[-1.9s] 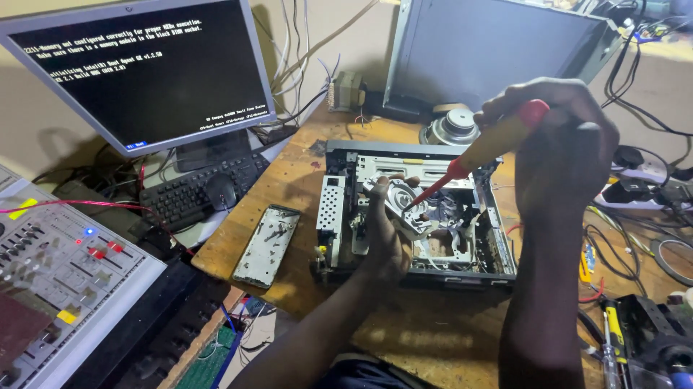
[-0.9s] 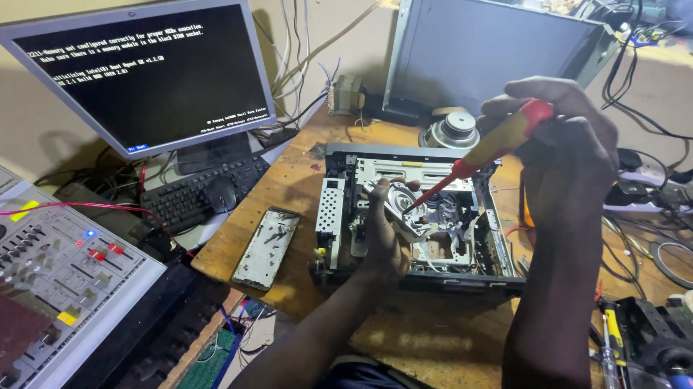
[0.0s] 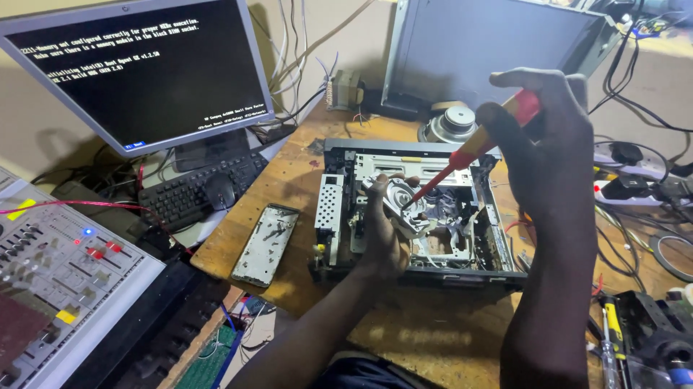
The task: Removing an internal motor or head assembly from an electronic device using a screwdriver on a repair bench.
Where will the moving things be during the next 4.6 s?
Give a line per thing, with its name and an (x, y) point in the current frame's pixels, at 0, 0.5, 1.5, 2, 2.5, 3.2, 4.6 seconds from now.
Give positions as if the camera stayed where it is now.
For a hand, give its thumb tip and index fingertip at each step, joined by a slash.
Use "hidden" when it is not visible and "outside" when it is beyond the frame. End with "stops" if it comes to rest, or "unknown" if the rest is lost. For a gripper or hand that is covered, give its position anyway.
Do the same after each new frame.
red and yellow screwdriver: (472, 149) (473, 151) (473, 150) (473, 149) (477, 149) (476, 154) (516, 130)
silver cylindrical head drum: (398, 198) (401, 198) (401, 199) (401, 199) (401, 199) (401, 199) (422, 208)
metal drum mounting bracket: (404, 209) (405, 209) (406, 210) (406, 210) (406, 210) (406, 210) (423, 216)
left hand: (384, 178)/(402, 185) (385, 178)/(403, 180) (389, 180)/(406, 184) (384, 182)/(411, 185) (388, 180)/(409, 186) (383, 180)/(409, 182) (401, 191)/(434, 174)
right hand: (486, 109)/(490, 82) (499, 108)/(489, 82) (491, 123)/(493, 92) (496, 116)/(495, 91) (501, 112)/(502, 92) (474, 134)/(503, 99) (538, 103)/(583, 69)

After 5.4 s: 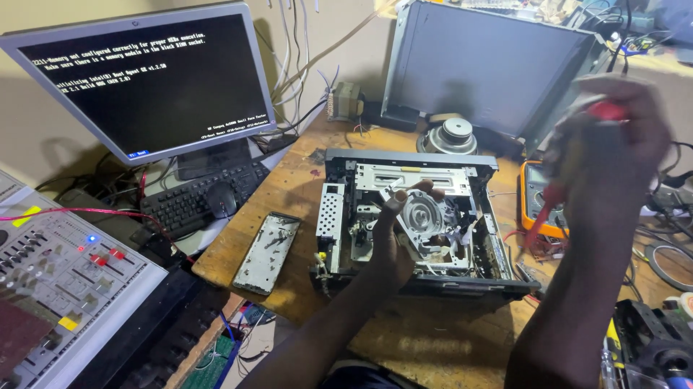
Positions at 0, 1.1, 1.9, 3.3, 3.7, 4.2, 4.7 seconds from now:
red and yellow screwdriver: (559, 186) (369, 223) (332, 155) (493, 174) (482, 181) (484, 166) (487, 182)
left hand: (402, 197)/(432, 186) (406, 184)/(418, 184) (410, 201)/(419, 208) (393, 187)/(433, 193) (393, 187)/(429, 192) (391, 190)/(422, 193) (394, 189)/(415, 187)
right hand: (581, 129)/(585, 88) (303, 237)/(306, 233) (305, 162)/(298, 154) (546, 110)/(551, 103) (523, 123)/(527, 116) (509, 119)/(512, 96) (579, 105)/(528, 125)

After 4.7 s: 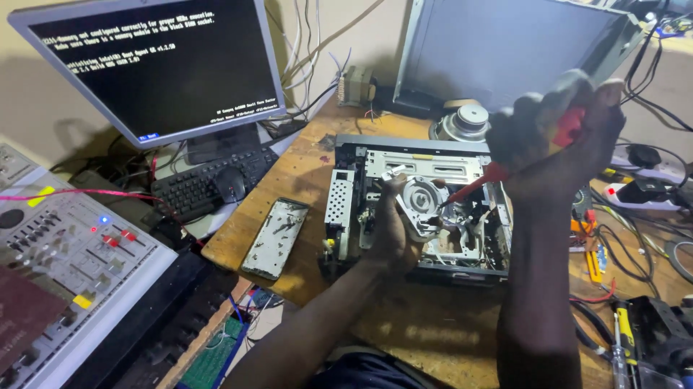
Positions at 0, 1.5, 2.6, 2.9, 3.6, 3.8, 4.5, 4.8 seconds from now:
red and yellow screwdriver: (505, 169) (508, 140) (514, 144) (508, 147) (513, 146) (513, 149) (509, 145) (506, 145)
right hand: (610, 86)/(552, 108) (552, 114)/(544, 74) (567, 128)/(543, 87) (533, 121)/(530, 91) (525, 123)/(531, 94) (524, 130)/(526, 102) (536, 119)/(526, 92) (528, 116)/(524, 86)

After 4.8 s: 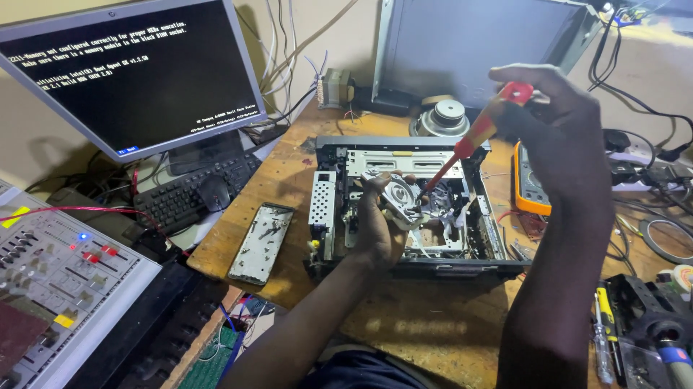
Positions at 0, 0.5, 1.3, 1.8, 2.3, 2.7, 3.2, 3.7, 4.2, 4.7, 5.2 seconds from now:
red and yellow screwdriver: (475, 137) (477, 135) (481, 136) (490, 138) (489, 137) (487, 132) (520, 124) (514, 123) (516, 123) (557, 148) (451, 161)
silver cylindrical head drum: (398, 196) (400, 194) (405, 195) (405, 193) (400, 193) (401, 193) (404, 192) (413, 197) stops
metal drum mounting bracket: (402, 205) (404, 204) (408, 205) (409, 203) (403, 203) (404, 203) (407, 202) (414, 206) (418, 209) stops
left hand: (389, 178)/(407, 175) (389, 180)/(401, 173) (395, 179)/(400, 171) (395, 180)/(402, 169) (391, 179)/(399, 172) (391, 179)/(398, 170) (390, 179)/(402, 171) (392, 177)/(423, 168) (400, 182)/(432, 174) (399, 182)/(433, 171) (403, 179)/(425, 165)
right hand: (494, 108)/(488, 79) (494, 96)/(496, 71) (514, 110)/(506, 74) (519, 131)/(522, 86) (511, 129)/(537, 48) (491, 129)/(533, 55) (529, 106)/(602, 54) (526, 103)/(594, 52) (527, 108)/(594, 54) (508, 104)/(508, 111) (427, 176)/(429, 175)

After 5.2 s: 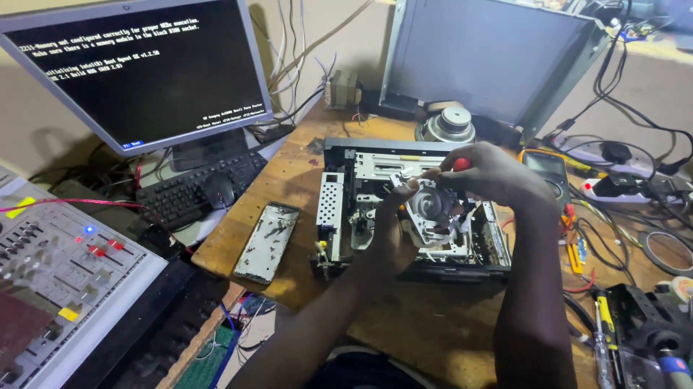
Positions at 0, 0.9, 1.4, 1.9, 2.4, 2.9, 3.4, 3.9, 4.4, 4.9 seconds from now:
red and yellow screwdriver: (462, 168) (322, 208) (418, 141) (440, 197) (532, 210) (514, 217) (505, 222) stops
silver cylindrical head drum: (429, 204) (431, 209) (421, 210) (409, 202) (421, 208) (440, 205) (447, 212) stops
metal drum mounting bracket: (430, 214) (435, 215) (426, 212) (416, 202) (502, 162) (483, 185) (475, 192) stops
left hand: (416, 183)/(437, 170) (428, 177)/(428, 183) (411, 180)/(414, 178) (403, 172)/(430, 173) (419, 198)/(414, 179) (449, 216)/(454, 180) (455, 230)/(465, 173) (454, 228)/(462, 180) (456, 231)/(467, 188) (456, 230)/(460, 174)
right hand: (438, 181)/(439, 180) (250, 234)/(259, 224) (386, 152)/(388, 142) (410, 216)/(411, 174) (503, 160)/(490, 161) (494, 157)/(466, 178) (481, 165)/(460, 181) (476, 160)/(460, 176) (481, 162)/(466, 173) (474, 165)/(466, 177)

